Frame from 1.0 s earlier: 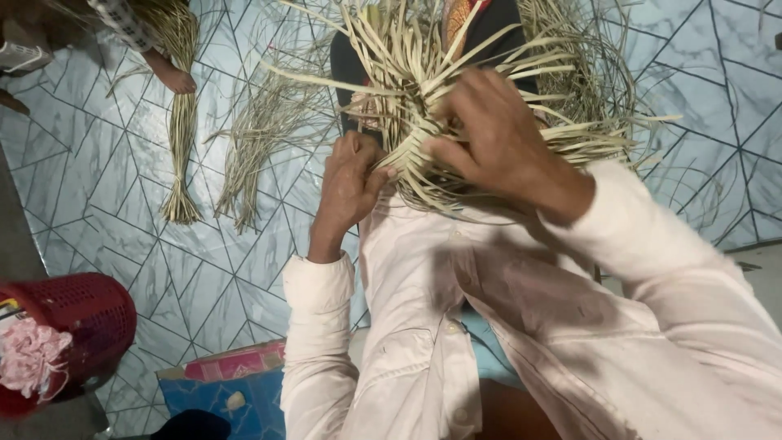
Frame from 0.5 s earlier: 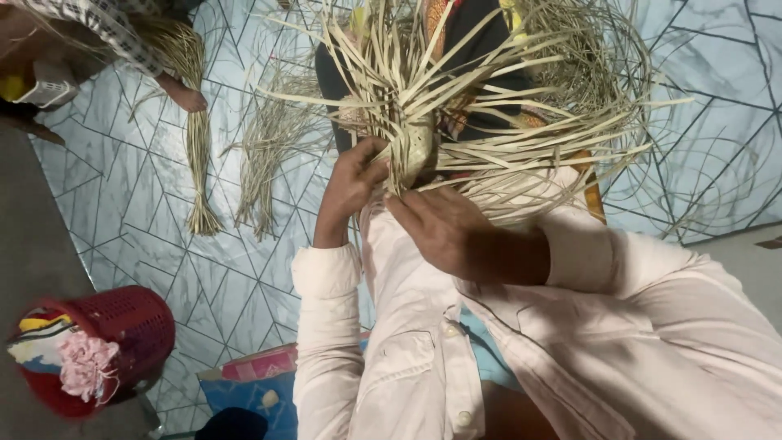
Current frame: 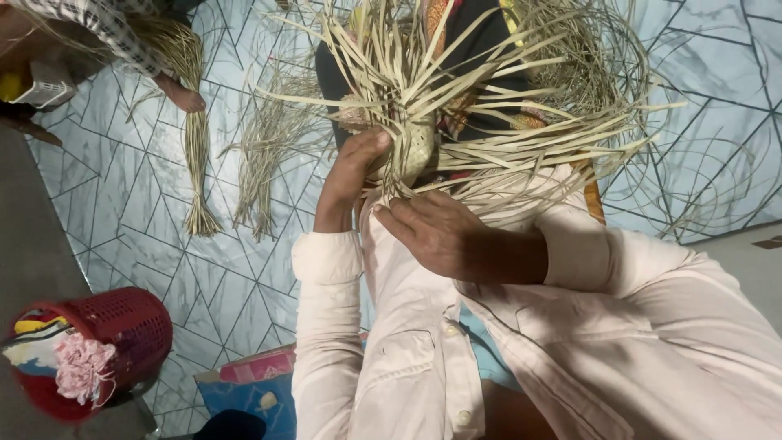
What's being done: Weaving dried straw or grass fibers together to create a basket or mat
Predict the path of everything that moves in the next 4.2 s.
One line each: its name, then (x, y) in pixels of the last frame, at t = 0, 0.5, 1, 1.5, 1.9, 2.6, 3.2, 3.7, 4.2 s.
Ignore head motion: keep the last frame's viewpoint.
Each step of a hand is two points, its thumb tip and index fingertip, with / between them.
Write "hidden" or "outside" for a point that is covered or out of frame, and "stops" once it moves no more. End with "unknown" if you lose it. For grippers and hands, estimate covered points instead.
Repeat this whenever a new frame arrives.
partly woven straw basket: (408, 137) (382, 133) (376, 133) (373, 134) (386, 132) (370, 113) (400, 102) (384, 90) (387, 109)
left hand: (387, 136)/(391, 143) (333, 125)/(347, 120) (327, 113)/(335, 110) (315, 125)/(328, 124) (352, 123)/(359, 110) (317, 101)/(321, 104) (367, 71)/(366, 78) (374, 113)/(369, 105) (415, 159)/(408, 134)
right hand: (398, 225)/(377, 209) (424, 273)/(388, 274) (416, 275)/(382, 280) (438, 282)/(405, 248) (416, 134)/(413, 97) (458, 102)/(440, 79) (401, 178)/(433, 57) (405, 112)/(404, 98) (509, 102)/(504, 101)

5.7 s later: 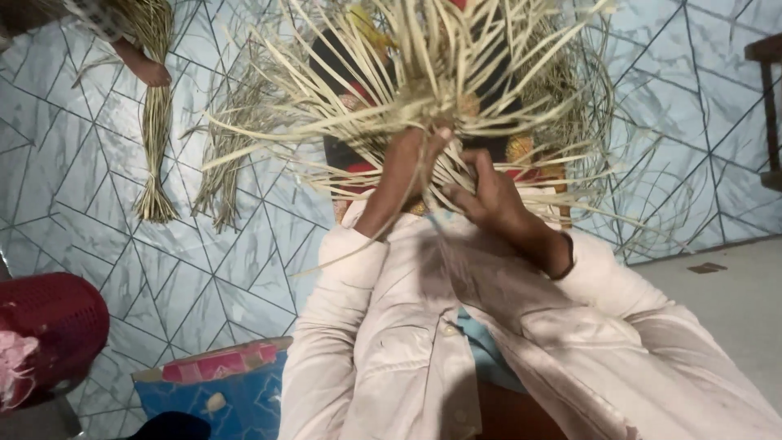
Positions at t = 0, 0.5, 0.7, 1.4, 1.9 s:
partly woven straw basket: (428, 128) (424, 132) (426, 128) (431, 121) (439, 111)
left hand: (454, 131)/(436, 156) (316, 59)/(334, 42) (317, 132)/(280, 116) (446, 143)/(430, 153) (449, 119)/(434, 139)
right hand: (441, 194)/(456, 158) (441, 197)/(441, 159) (435, 192)/(437, 156) (452, 123)/(464, 126) (418, 227)/(419, 238)

